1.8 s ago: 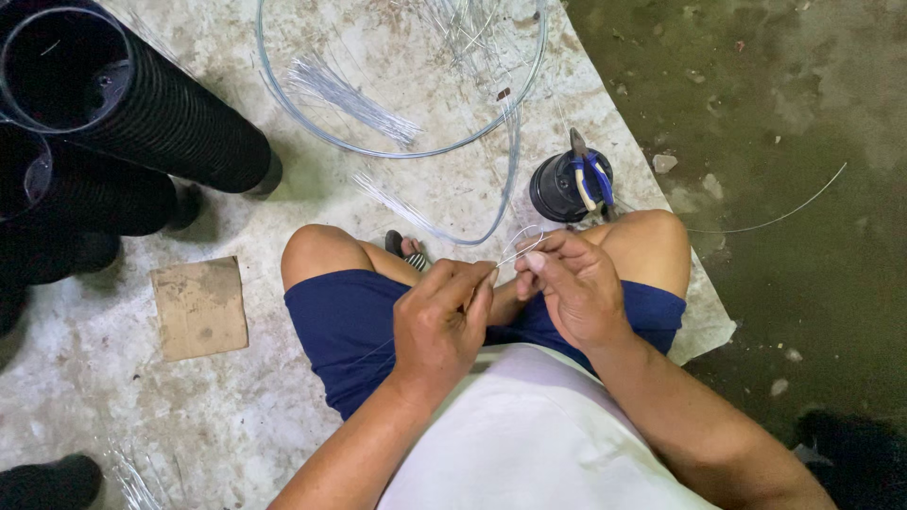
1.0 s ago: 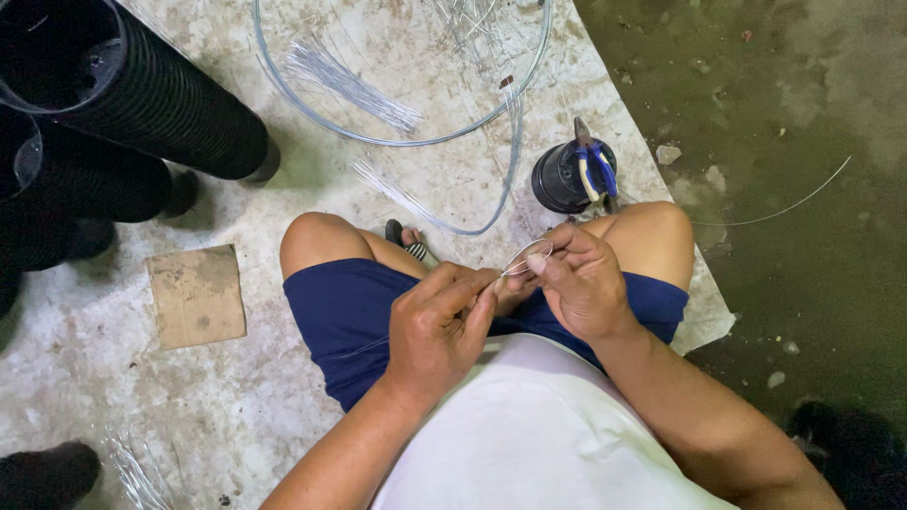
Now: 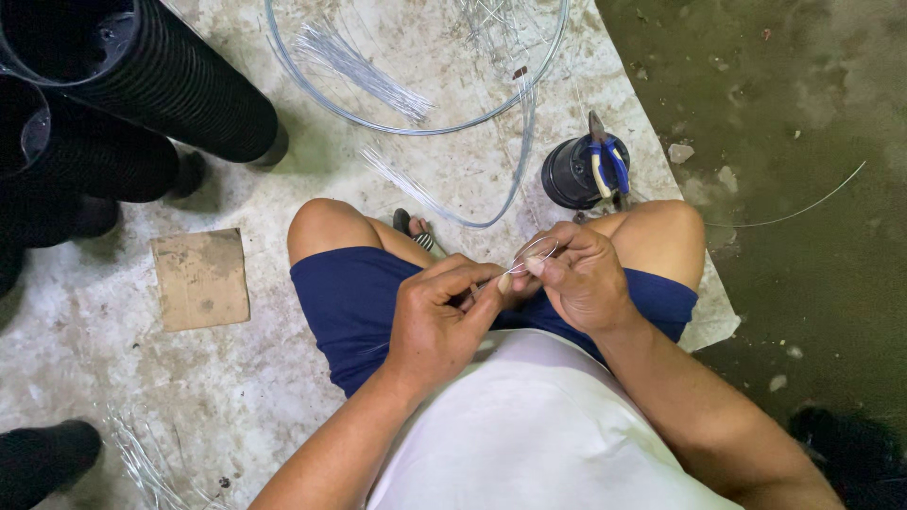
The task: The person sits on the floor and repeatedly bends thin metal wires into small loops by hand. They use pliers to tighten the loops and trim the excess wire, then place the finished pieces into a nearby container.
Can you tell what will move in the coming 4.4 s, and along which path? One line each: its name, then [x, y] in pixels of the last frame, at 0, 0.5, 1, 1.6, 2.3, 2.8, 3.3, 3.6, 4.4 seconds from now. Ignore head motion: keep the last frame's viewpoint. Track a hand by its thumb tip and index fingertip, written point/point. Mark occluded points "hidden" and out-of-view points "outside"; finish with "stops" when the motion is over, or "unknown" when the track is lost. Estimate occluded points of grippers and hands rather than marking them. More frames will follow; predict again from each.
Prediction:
thin silver wire strands with a looped end: [512, 271] [507, 267] [510, 276] [525, 285] [523, 255] [535, 285] [525, 261] [525, 259] [535, 286]
left hand: [500, 283]/[504, 271] [497, 279]/[502, 274] [504, 279]/[506, 266] [506, 301]/[517, 283] [509, 267]/[513, 251] [517, 297]/[531, 276] [512, 272]/[517, 257] [512, 267]/[516, 254] [520, 298]/[529, 280]
right hand: [542, 265]/[538, 261] [538, 267]/[532, 259] [525, 295]/[518, 287] [541, 281]/[534, 283] [543, 274]/[545, 272] [547, 263]/[542, 268] [547, 277]/[541, 282] [538, 274]/[533, 272] [543, 273]/[539, 278]

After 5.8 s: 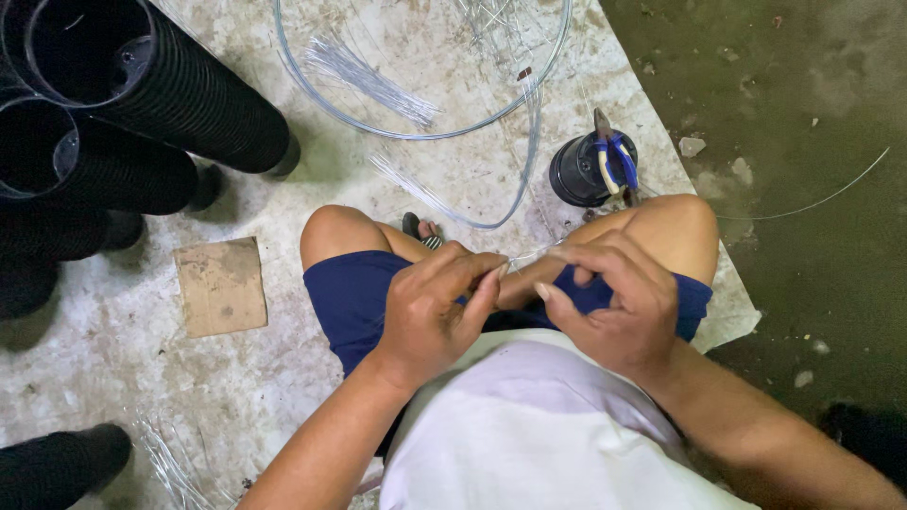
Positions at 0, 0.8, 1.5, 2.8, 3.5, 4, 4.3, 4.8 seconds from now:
thin silver wire strands with a looped end: [510, 261] [517, 285] [512, 281] [531, 324] [530, 326] [422, 203] [515, 231] [518, 162]
left hand: [496, 274]/[498, 258] [510, 296]/[513, 278] [504, 298]/[505, 276] [517, 337]/[510, 331] [526, 346]/[505, 343] [496, 285]/[505, 259] [529, 259]/[524, 227] [493, 234]/[492, 223]
right hand: [542, 284]/[556, 247] [535, 278]/[534, 280] [524, 293]/[534, 274] [547, 324]/[543, 330] [545, 336]/[550, 328] [534, 260]/[535, 262] [531, 238]/[522, 238] [587, 169]/[618, 137]

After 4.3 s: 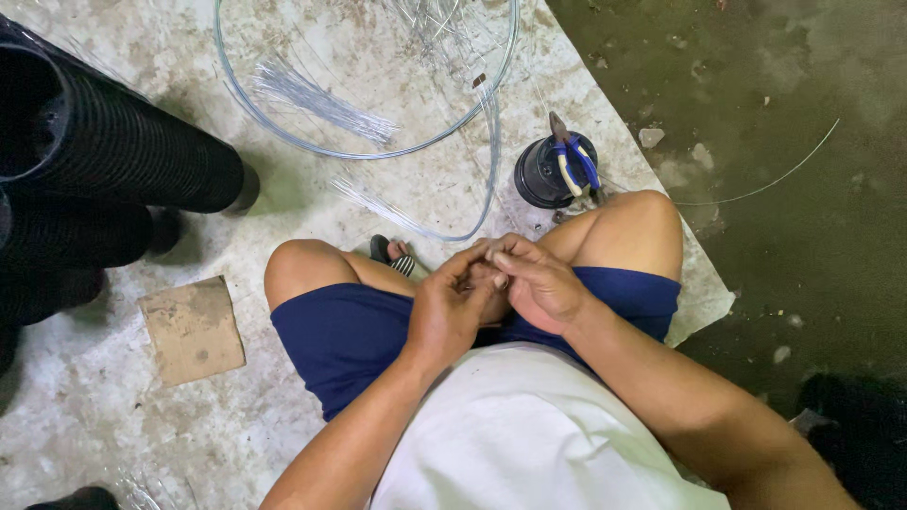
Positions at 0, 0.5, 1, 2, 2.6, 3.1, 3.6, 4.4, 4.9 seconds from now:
thin silver wire strands with a looped end: [485, 249] [481, 181] [442, 175] [440, 195] [441, 206] [440, 209] [461, 214] [469, 224] [465, 211]
pliers with blue and cream handles: [570, 153] [567, 151] [565, 163] [479, 299] [484, 298] [484, 304] [487, 306] [490, 308] [495, 300]
left hand: [500, 277]/[493, 244] [463, 254]/[461, 243] [409, 274]/[402, 257] [404, 302]/[396, 263] [409, 291]/[403, 280] [407, 291]/[405, 286] [424, 282]/[436, 289] [418, 288]/[430, 295] [423, 293]/[419, 282]
right hand: [501, 254]/[492, 256] [556, 176]/[583, 141] [560, 177]/[583, 161] [476, 321]/[480, 305] [481, 325]/[475, 310] [479, 329]/[478, 313] [477, 325]/[475, 309] [478, 326]/[477, 308] [485, 317]/[485, 303]

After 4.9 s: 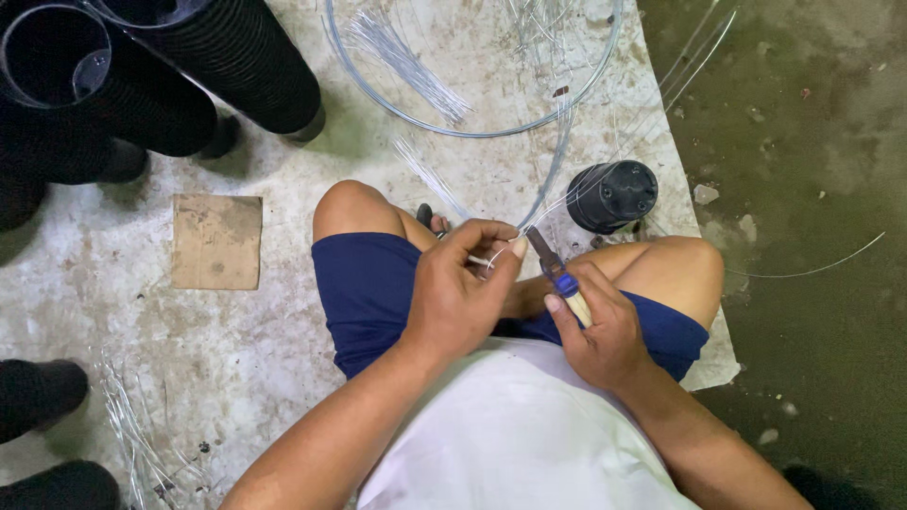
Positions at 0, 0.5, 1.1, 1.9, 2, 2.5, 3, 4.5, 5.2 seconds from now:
thin silver wire strands with a looped end: [581, 186] [581, 194] [578, 191] [585, 205] [585, 206] [581, 209] [576, 201] [576, 196] [574, 190]
pliers with blue and cream handles: [564, 283] [559, 281] [566, 284] [565, 302] [565, 301] [564, 307] [560, 293] [556, 289] [559, 284]
left hand: [513, 252]/[509, 242] [516, 251]/[512, 237] [512, 250]/[508, 232] [507, 263]/[517, 234] [505, 266]/[518, 238] [502, 273]/[514, 246] [499, 252]/[506, 232] [507, 248]/[507, 243] [510, 242]/[518, 254]
right hand: [552, 297]/[555, 283] [549, 308]/[541, 302] [565, 313]/[544, 316] [590, 327]/[569, 352] [592, 330]/[569, 356] [586, 330]/[561, 348] [573, 320]/[549, 337] [552, 309]/[551, 291] [555, 301]/[556, 280]

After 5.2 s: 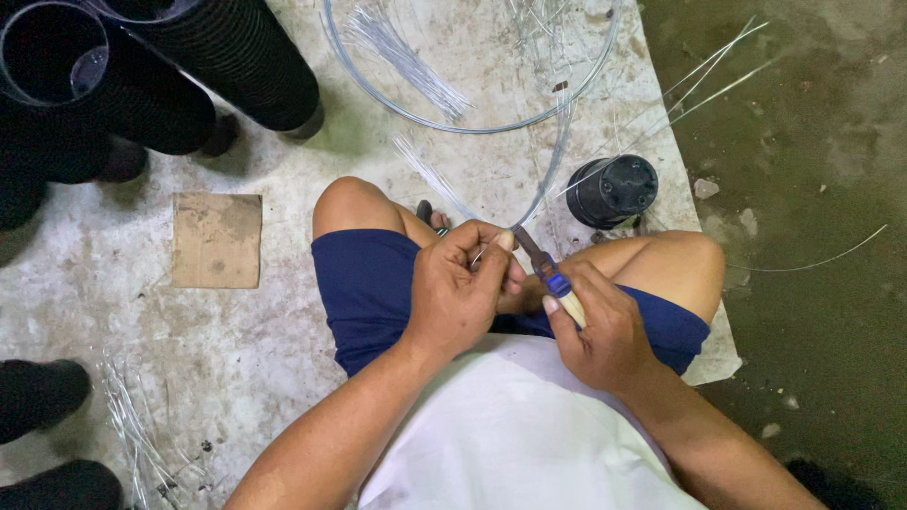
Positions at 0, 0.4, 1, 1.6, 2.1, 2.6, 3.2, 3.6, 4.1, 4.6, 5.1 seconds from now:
thin silver wire strands with a looped end: [570, 187] [558, 159] [553, 168] [580, 232] [607, 249] [609, 229] [560, 188] [543, 213] [576, 31] hidden hidden
pliers with blue and cream handles: [556, 282] [573, 240] [636, 168] [639, 175] stops
left hand: [507, 241]/[514, 252] [499, 230]/[508, 236] [504, 242]/[521, 241] [516, 267]/[515, 269] [523, 284]/[519, 293] [513, 277]/[511, 282] [498, 265]/[501, 270] [477, 261]/[460, 244] [406, 225]/[390, 207] [446, 251]/[433, 216] [511, 305]/[513, 254]
right hand: [553, 298]/[553, 277] [571, 262]/[568, 252] [617, 192]/[637, 173] [524, 253]/[515, 259] [553, 262]/[540, 281] [626, 211]/[610, 228] [522, 250]/[512, 239] [525, 253]/[519, 255] [565, 121]/[569, 130] [472, 259]/[468, 235] [494, 317]/[499, 297]

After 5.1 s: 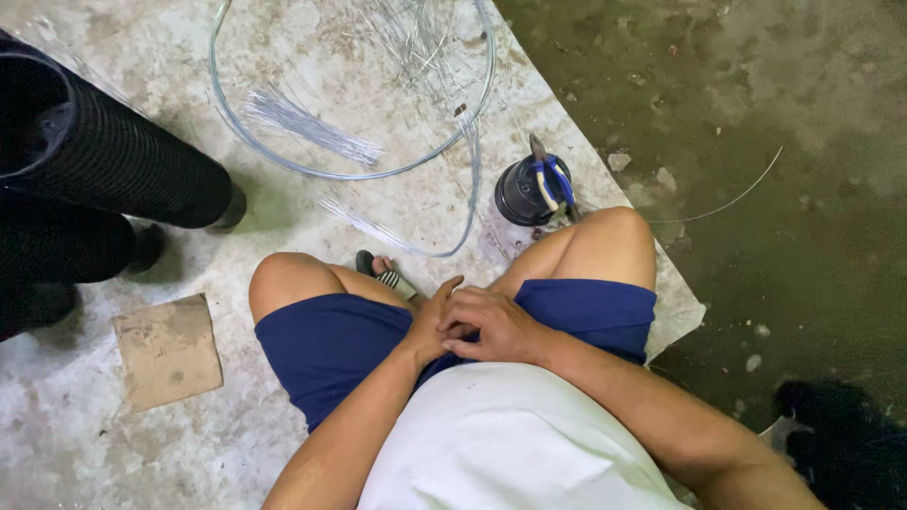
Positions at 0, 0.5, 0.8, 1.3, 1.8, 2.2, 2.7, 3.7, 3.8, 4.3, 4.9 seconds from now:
left hand: [474, 326]/[463, 277] [477, 316]/[473, 276] [475, 321]/[471, 283] [488, 328]/[477, 279] [486, 324]/[472, 274] [484, 326]/[471, 272] [478, 316]/[464, 274] [477, 297]/[465, 277] [477, 299]/[466, 277] [479, 299]/[468, 281] [467, 286]/[457, 277]
right hand: [449, 347]/[448, 328] [455, 343]/[456, 319] [445, 350]/[459, 330] [455, 358]/[451, 330] [452, 359]/[462, 340] [454, 353]/[453, 328] [457, 349]/[468, 328] [473, 256]/[482, 269] [472, 252]/[480, 266] [478, 249]/[480, 252] [478, 231]/[478, 234]

